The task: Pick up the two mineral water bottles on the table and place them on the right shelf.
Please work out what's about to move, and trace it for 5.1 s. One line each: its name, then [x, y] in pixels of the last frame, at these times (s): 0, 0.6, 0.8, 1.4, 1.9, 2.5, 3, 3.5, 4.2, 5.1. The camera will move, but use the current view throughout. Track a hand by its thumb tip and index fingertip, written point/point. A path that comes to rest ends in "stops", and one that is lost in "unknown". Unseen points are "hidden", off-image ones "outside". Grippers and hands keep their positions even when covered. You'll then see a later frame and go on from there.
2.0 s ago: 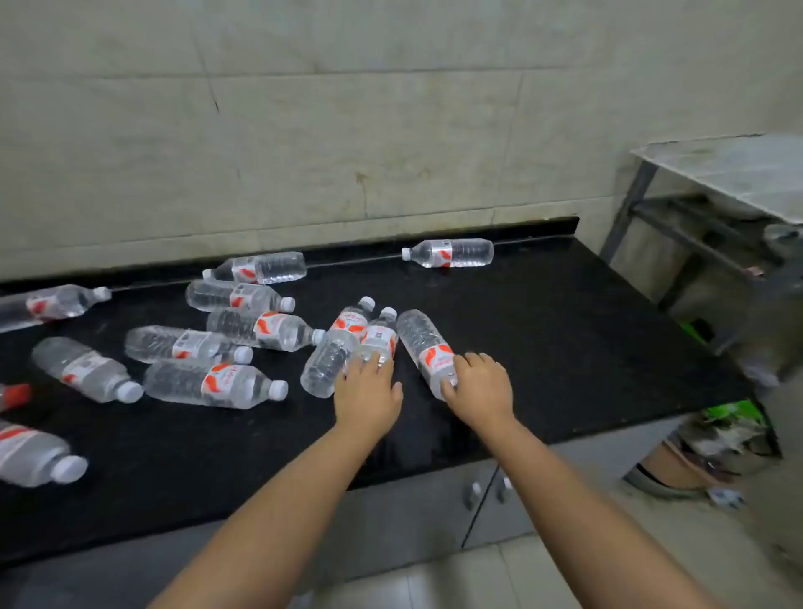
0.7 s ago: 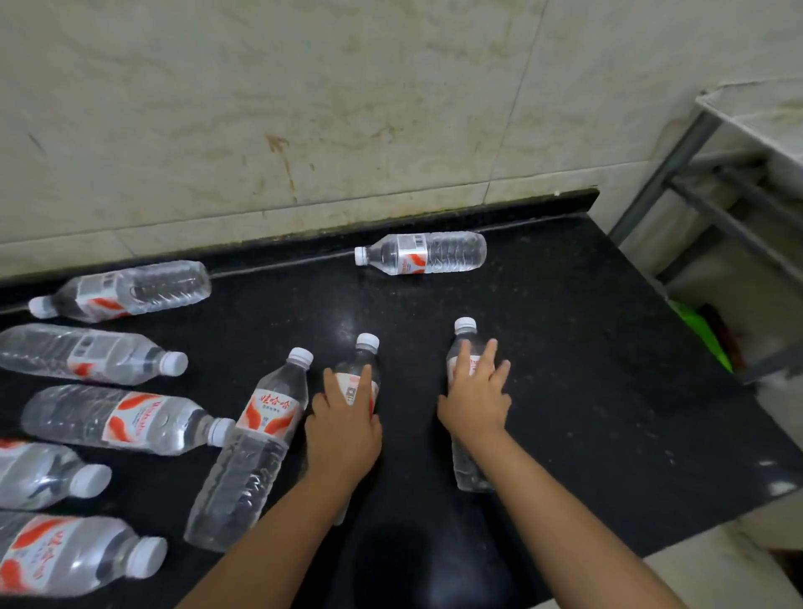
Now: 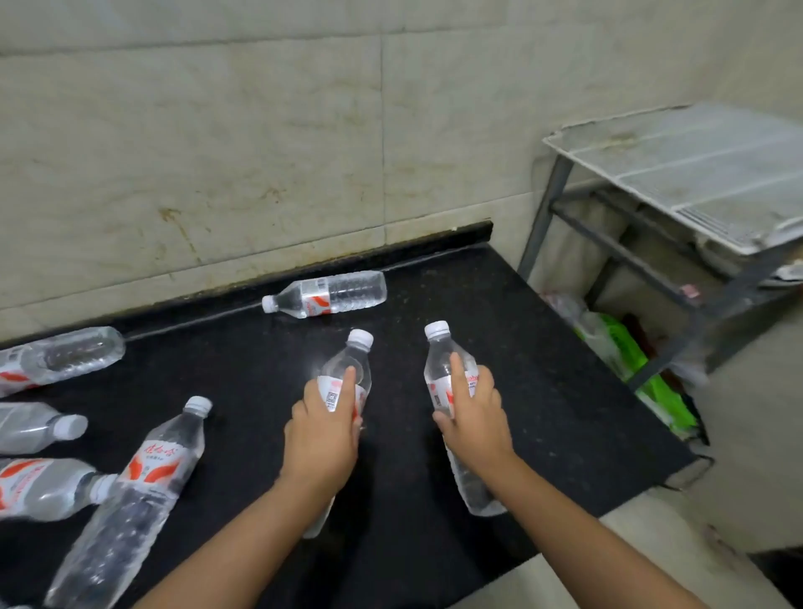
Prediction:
clear water bottle with white cap: [331, 427] [720, 167] [741, 87] [659, 56] [648, 60] [633, 74] [641, 76] [646, 71] [651, 69] [646, 65]
clear water bottle with white cap: [462, 421] outside outside [747, 39] [699, 52] [702, 56] [717, 55] [715, 56] [707, 54] [693, 57]
left hand: [357, 420]/[346, 366] [727, 176]/[774, 84] [738, 107]/[792, 9] [666, 77]/[678, 16] [672, 48]/[657, 23] outside outside [670, 1]/outside outside outside
right hand: [435, 402]/[454, 343] outside outside [698, 60]/outside [657, 68]/[704, 15] outside outside outside outside outside

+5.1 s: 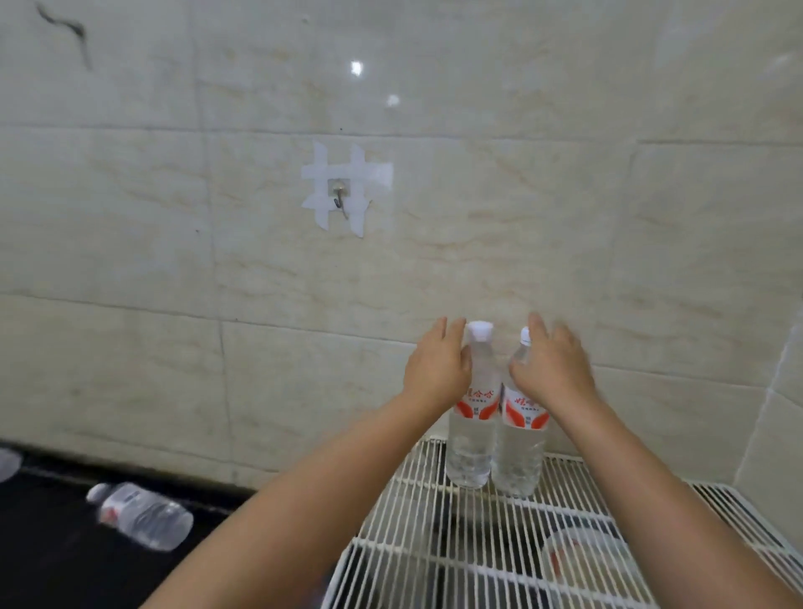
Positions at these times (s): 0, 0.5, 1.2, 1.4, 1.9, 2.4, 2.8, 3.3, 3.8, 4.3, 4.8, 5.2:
clear water bottle with white cap: hidden outside outside outside outside outside outside outside [78, 573] [478, 451] [588, 435] [618, 453]
clear water bottle with white cap: [142, 515] [142, 515] [142, 515] [142, 515] [149, 512] outside outside [90, 604] outside [675, 519] [678, 461] [676, 457]
left hand: [465, 342]/[459, 313] [51, 511]/[52, 473] outside outside outside outside outside [4, 510]/[33, 447] [248, 526]/[216, 424] [532, 431]/[512, 366] [621, 395]/[591, 381] [633, 434]/[587, 379]
right hand: [518, 354]/[530, 314] [140, 422]/[152, 389] outside outside/[15, 542] [91, 519]/[118, 480] outside/[21, 532] outside/[14, 531] [27, 537]/[87, 464] [277, 565]/[381, 437] [623, 481]/[692, 399] [668, 412]/[707, 394] [706, 451]/[711, 414]

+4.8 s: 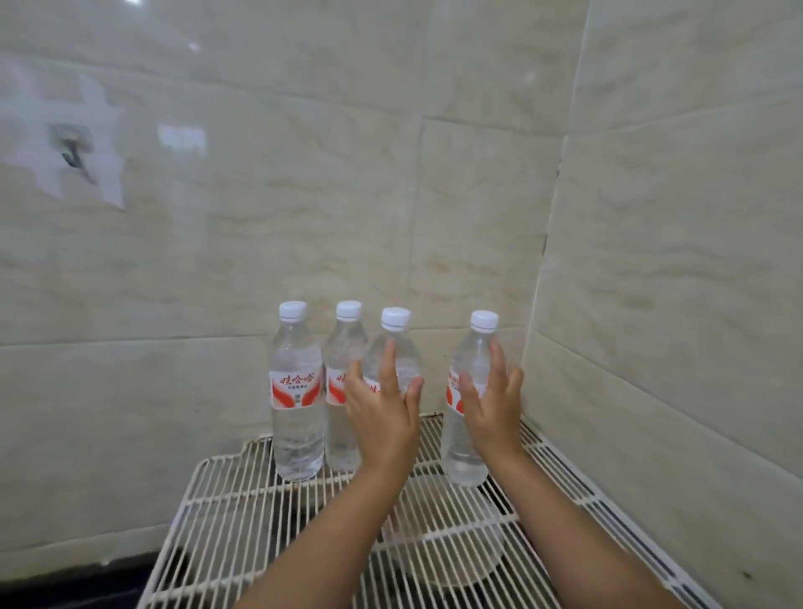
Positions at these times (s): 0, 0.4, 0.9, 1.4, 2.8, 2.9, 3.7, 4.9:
clear water bottle with white cap: [391, 399] [416, 409] [413, 414] [403, 417] [403, 385] [402, 385] [408, 385] hidden
clear water bottle with white cap: [472, 399] [479, 397] [480, 404] [482, 423] [448, 377] [445, 378] [448, 379] hidden
left hand: [418, 355]/[399, 346] [429, 388]/[394, 345] [417, 330]/[415, 296] [403, 331]/[400, 307] [409, 318]/[401, 294] stops
right hand: [455, 362]/[486, 339] [486, 387]/[490, 355] [456, 310]/[485, 312] [471, 344]/[446, 323] [438, 315]/[436, 293] [432, 316]/[429, 294] [433, 306]/[435, 302] unknown

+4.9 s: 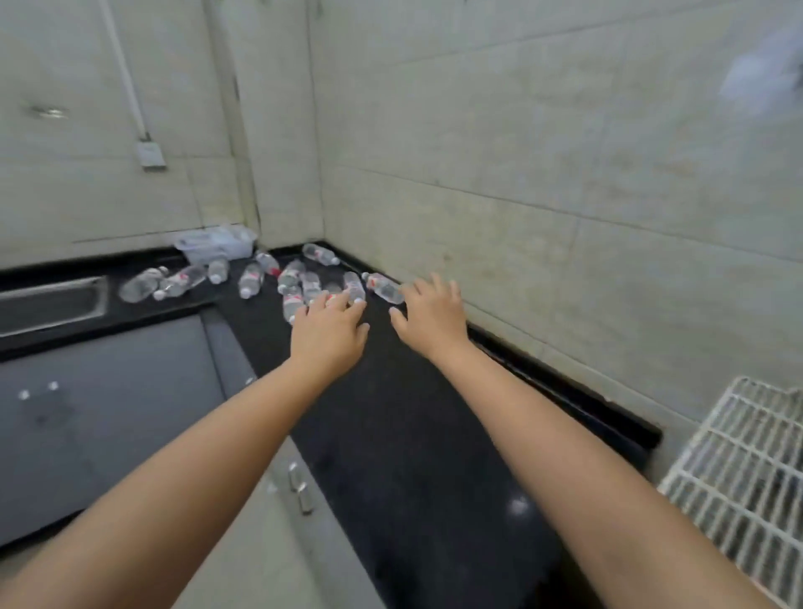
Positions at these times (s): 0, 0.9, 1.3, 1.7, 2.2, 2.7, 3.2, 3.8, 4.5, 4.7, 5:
clear water bottle with white cap: [294, 305] [294, 305] [294, 305] [295, 304] [306, 316] [323, 323] [324, 325] [390, 312] [655, 327] [785, 313] outside
clear water bottle with white cap: hidden [337, 304] [337, 304] [338, 307] [353, 353] [360, 364] [361, 374] [412, 373] outside outside outside
left hand: [365, 322]/[362, 299] [232, 310]/[237, 298] [254, 297]/[263, 290] [282, 309]/[304, 298] [303, 321]/[319, 313] [335, 325]/[352, 316] [337, 326]/[355, 316] [407, 306]/[427, 288] [725, 302]/[743, 223] outside outside
right hand: [394, 311]/[407, 292] [304, 299]/[315, 298] [316, 299]/[327, 298] [323, 305]/[338, 292] [348, 340]/[358, 334] [362, 339]/[391, 338] [354, 352]/[384, 339] [413, 343]/[448, 330] outside outside outside

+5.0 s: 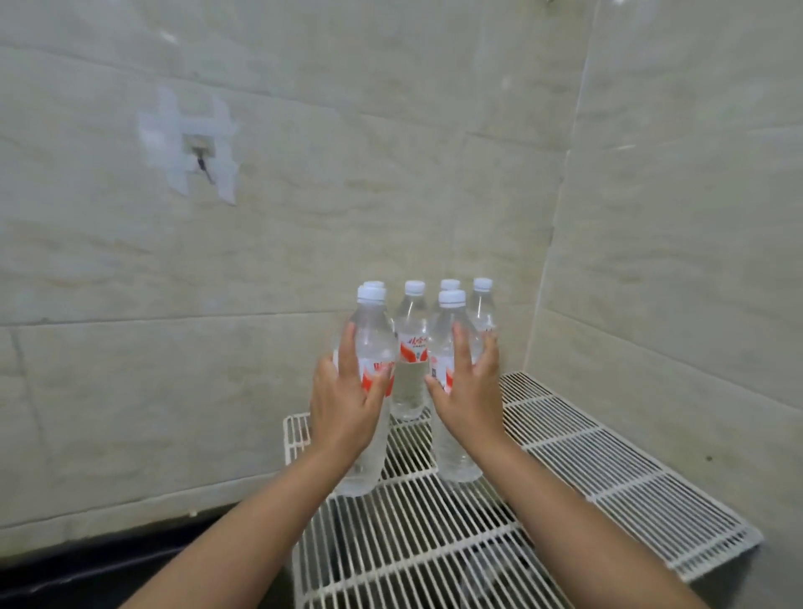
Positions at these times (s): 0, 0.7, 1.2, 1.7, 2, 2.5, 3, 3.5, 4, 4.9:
clear water bottle with white cap: [365, 389] [392, 389] [403, 373] [395, 375] [401, 378] [400, 388] [399, 388] [400, 373] [403, 374] [418, 393]
clear water bottle with white cap: [455, 387] [449, 367] [459, 369] [460, 376] [463, 376] [463, 374] [461, 373] [449, 368] [448, 368] [458, 369]
left hand: [390, 361]/[349, 312] [415, 366]/[365, 329] [433, 345]/[394, 330] [398, 312]/[379, 288] [410, 307]/[391, 294] [397, 321]/[398, 289] [404, 315]/[389, 313] [414, 311]/[388, 305] [404, 306]/[381, 287] [313, 357]/[303, 324]
right hand: [424, 369]/[449, 308] [406, 361]/[441, 319] [466, 337]/[452, 321] [435, 303]/[464, 311] [432, 311]/[464, 317] [461, 310]/[430, 295] [448, 308]/[439, 299] [432, 302]/[426, 281] [427, 308]/[423, 282] [374, 328]/[373, 310]

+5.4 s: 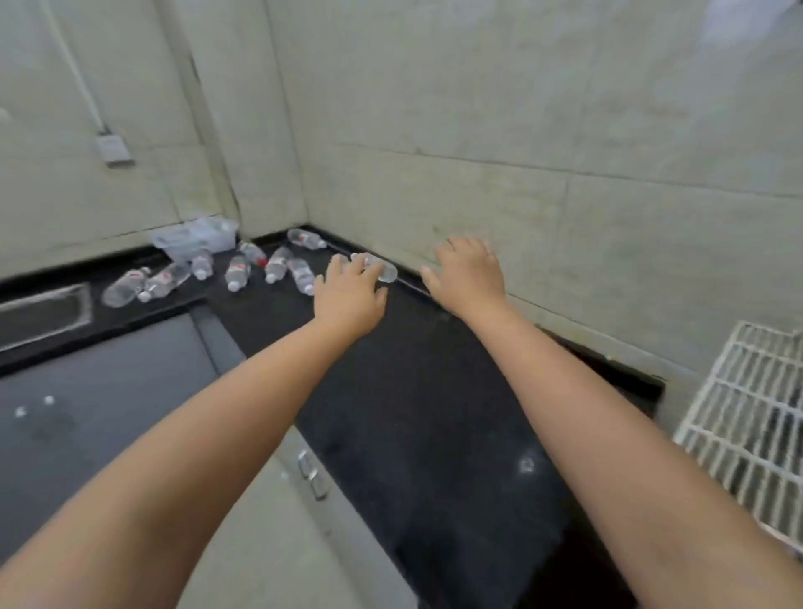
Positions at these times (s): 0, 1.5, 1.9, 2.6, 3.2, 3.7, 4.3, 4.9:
clear water bottle with white cap: [277, 264] [277, 264] [280, 268] [292, 273] [292, 276] [290, 271] [338, 266] [597, 253]
clear water bottle with white cap: [302, 276] [284, 257] [292, 273] [294, 285] [290, 284] [283, 282] [318, 294] [742, 297]
left hand: [382, 286]/[377, 266] [251, 265]/[262, 255] [273, 264]/[292, 265] [295, 273]/[312, 265] [298, 277]/[313, 266] [300, 268]/[316, 251] [333, 262]/[377, 229] [630, 241]/[679, 173]
right hand: [425, 266]/[440, 254] [286, 274]/[303, 263] [298, 284]/[304, 277] [305, 283]/[322, 284] [303, 284]/[325, 279] [302, 286]/[325, 271] [357, 291]/[390, 259] [764, 269]/outside

